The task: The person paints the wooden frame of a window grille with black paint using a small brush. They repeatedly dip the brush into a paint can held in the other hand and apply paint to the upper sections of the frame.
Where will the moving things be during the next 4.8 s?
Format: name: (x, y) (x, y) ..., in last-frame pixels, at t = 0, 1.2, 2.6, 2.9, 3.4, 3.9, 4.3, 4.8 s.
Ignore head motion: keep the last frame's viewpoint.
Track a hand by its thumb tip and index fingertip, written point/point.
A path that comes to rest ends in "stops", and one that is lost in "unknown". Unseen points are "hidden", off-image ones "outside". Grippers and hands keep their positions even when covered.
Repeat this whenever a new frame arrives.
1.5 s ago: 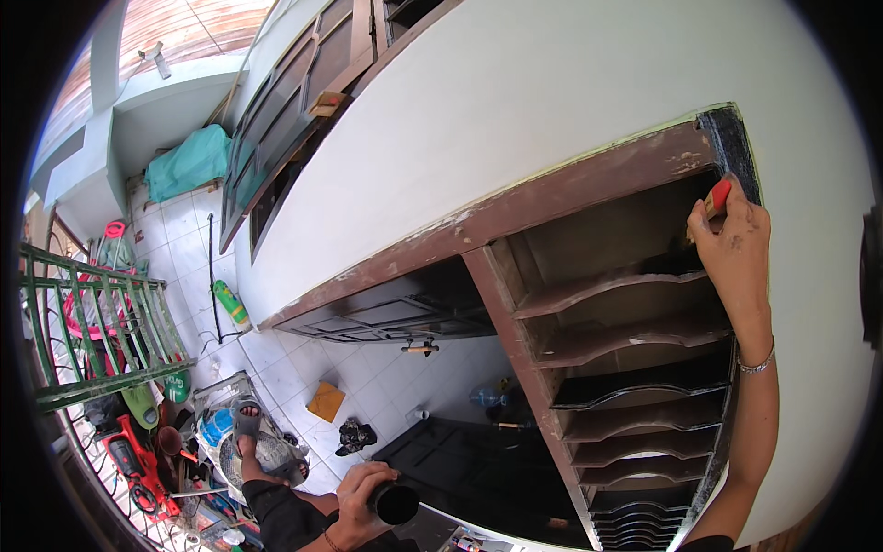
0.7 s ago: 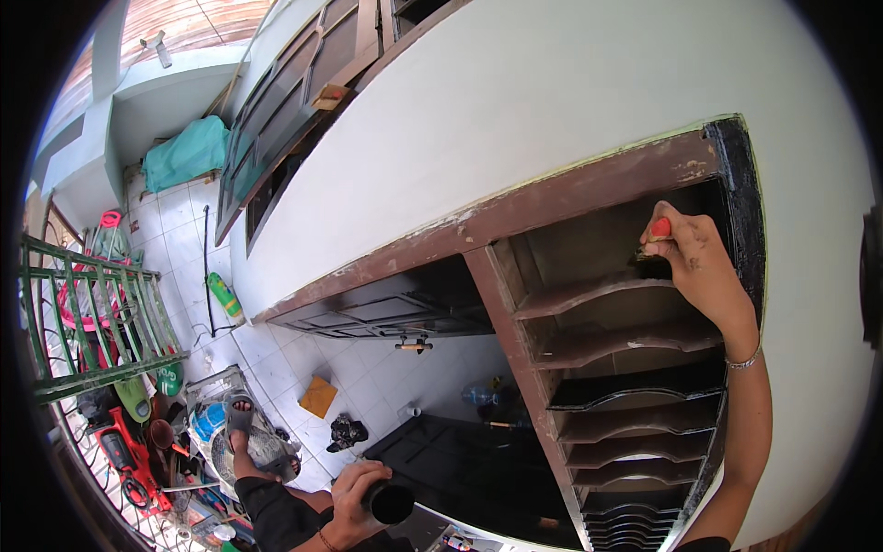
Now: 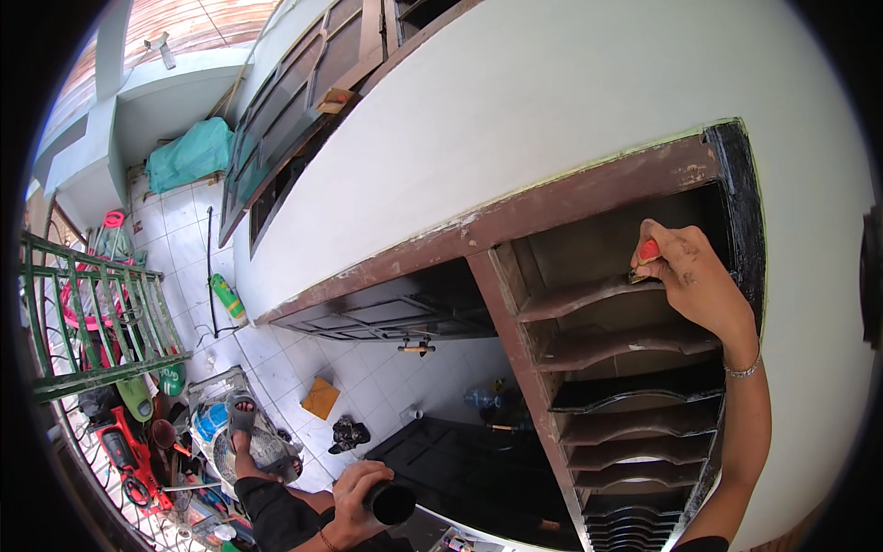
small paintbrush with red-tipped handle: (642, 265) (657, 247) (645, 241) (655, 242) (640, 265) (640, 258) (638, 247) (632, 266)
right hand: (647, 257)/(632, 215) (658, 241)/(657, 207) (641, 246)/(652, 195) (647, 246)/(660, 186) (638, 257)/(649, 227) (632, 249)/(643, 215) (632, 246)/(642, 198) (629, 250)/(641, 220)

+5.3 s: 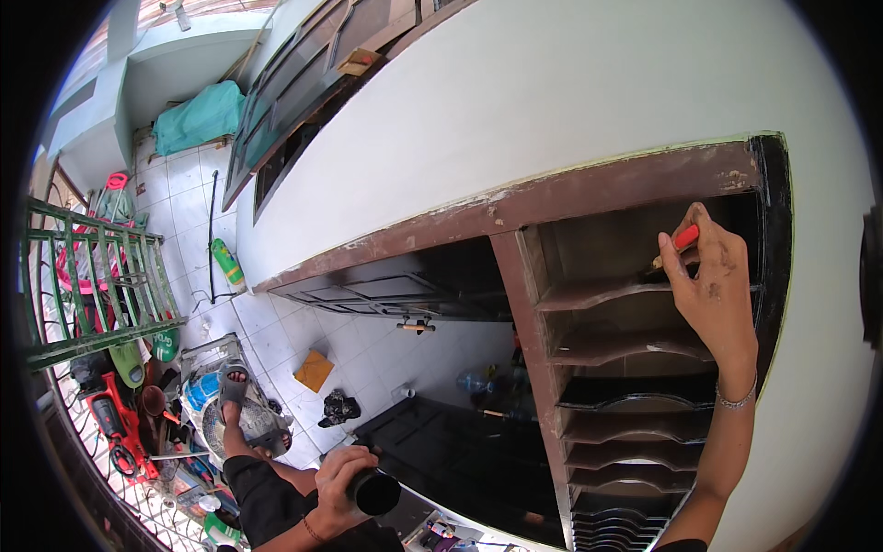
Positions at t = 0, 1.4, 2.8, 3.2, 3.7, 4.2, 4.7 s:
small paintbrush with red-tipped handle: (669, 251) (664, 255) (643, 274) (647, 267) (682, 251) (640, 264) (651, 255)
right hand: (658, 252)/(675, 201) (676, 257)/(659, 199) (658, 274)/(638, 219) (655, 264)/(640, 211) (679, 255)/(687, 226) (632, 258)/(642, 232) (641, 246)/(656, 218)

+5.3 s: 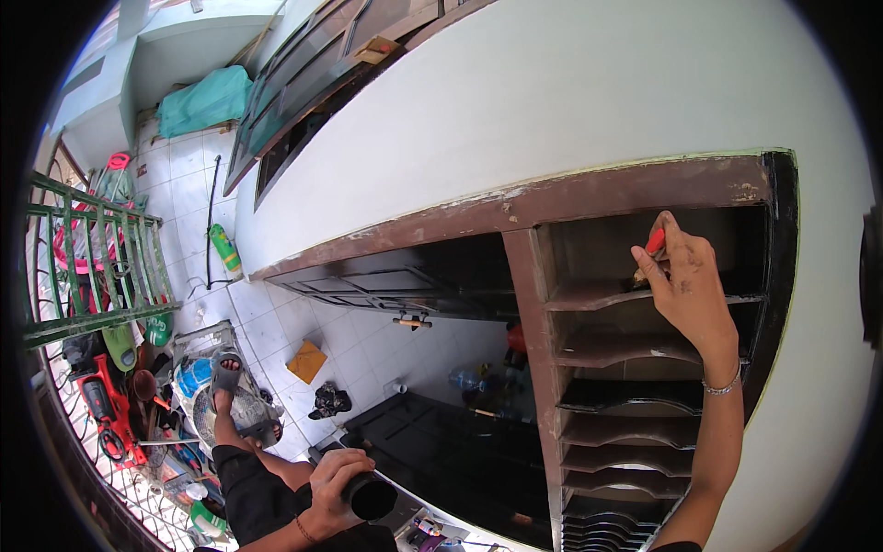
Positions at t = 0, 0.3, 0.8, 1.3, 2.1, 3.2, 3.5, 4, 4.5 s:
small paintbrush with red-tipped handle: (647, 258) (645, 261) (658, 255) (649, 250) (668, 259) (672, 248) (659, 258) (668, 252) (659, 309)
right hand: (643, 247)/(659, 207) (641, 249)/(655, 220) (657, 244)/(660, 234) (645, 243)/(655, 234) (668, 238)/(681, 230) (673, 233)/(684, 228) (659, 243)/(672, 237) (667, 240)/(679, 239) (644, 300)/(661, 287)

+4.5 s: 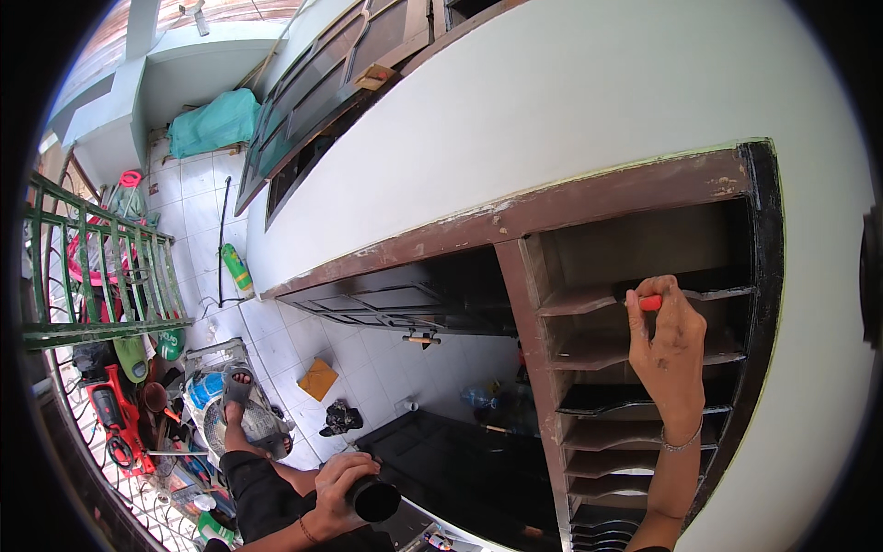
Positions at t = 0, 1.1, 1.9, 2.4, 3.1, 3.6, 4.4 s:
small paintbrush with red-tipped handle: (644, 304) (551, 544) outside outside outside outside outside
small can of black paint: (373, 497) (474, 497) (489, 532) (493, 536) (491, 536) (486, 535) (483, 536)
left hand: (387, 494)/(374, 469) (478, 510)/(491, 487) (487, 539)/(508, 522) (492, 542)/(511, 524) (488, 542)/(507, 526) (477, 542)/(500, 523) (474, 541)/(496, 525)
right hand: (630, 297)/(645, 282) outside/(567, 546) outside outside outside outside outside

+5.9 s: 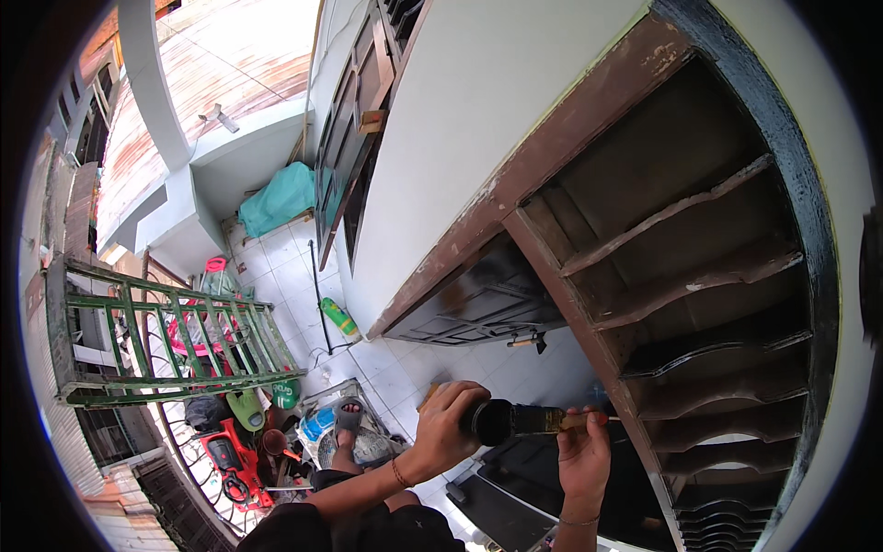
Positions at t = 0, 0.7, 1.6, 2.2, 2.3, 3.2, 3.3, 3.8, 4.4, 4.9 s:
small paintbrush with red-tipped handle: (563, 420) (601, 192) (580, 206) (595, 187) (586, 198) (608, 200) (609, 182) (603, 193) (578, 190) (591, 218)
small can of black paint: (487, 421) (449, 437) (456, 453) (456, 457) (455, 457) (452, 460) (452, 461) (451, 461) hidden hidden
left hand: (486, 424)/(487, 396) (456, 438)/(449, 412) (461, 456)/(455, 430) stops
right hand: (593, 419)/(589, 408) (619, 198)/(580, 152) (614, 201)/(544, 163) (607, 192)/(572, 157) (609, 198)/(557, 162) (635, 191)/(574, 143) (630, 183)/(572, 129) (620, 193)/(579, 148) (608, 198)/(532, 144) (616, 209)/(555, 157)

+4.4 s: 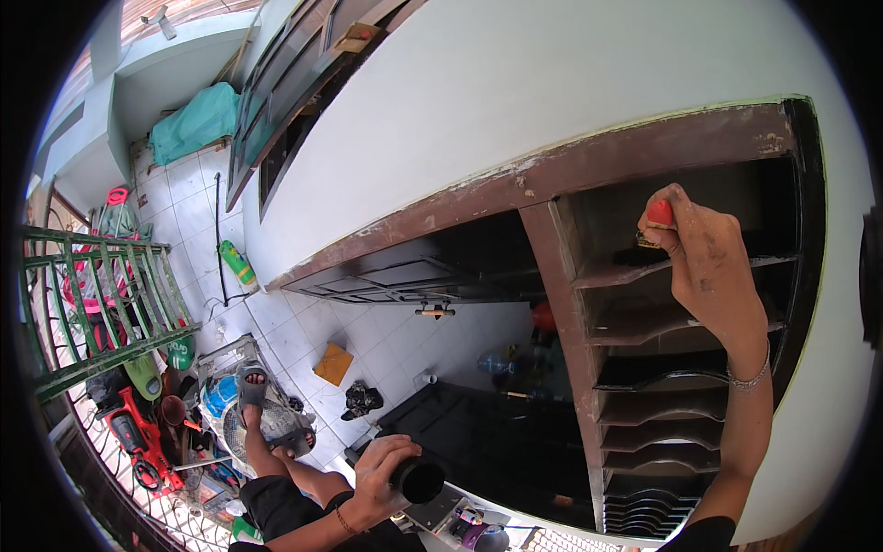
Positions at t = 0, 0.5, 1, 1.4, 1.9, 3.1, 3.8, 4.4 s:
small paintbrush with red-tipped handle: (654, 226) (643, 252) (656, 229) (637, 232) (659, 214) (619, 238) (602, 241) (628, 227)
right hand: (658, 234)/(654, 170) (657, 246)/(643, 182) (658, 231)/(651, 172) (647, 218)/(648, 170) (658, 212)/(661, 165) (628, 235)/(620, 191) (618, 236)/(599, 195) (627, 235)/(622, 193)

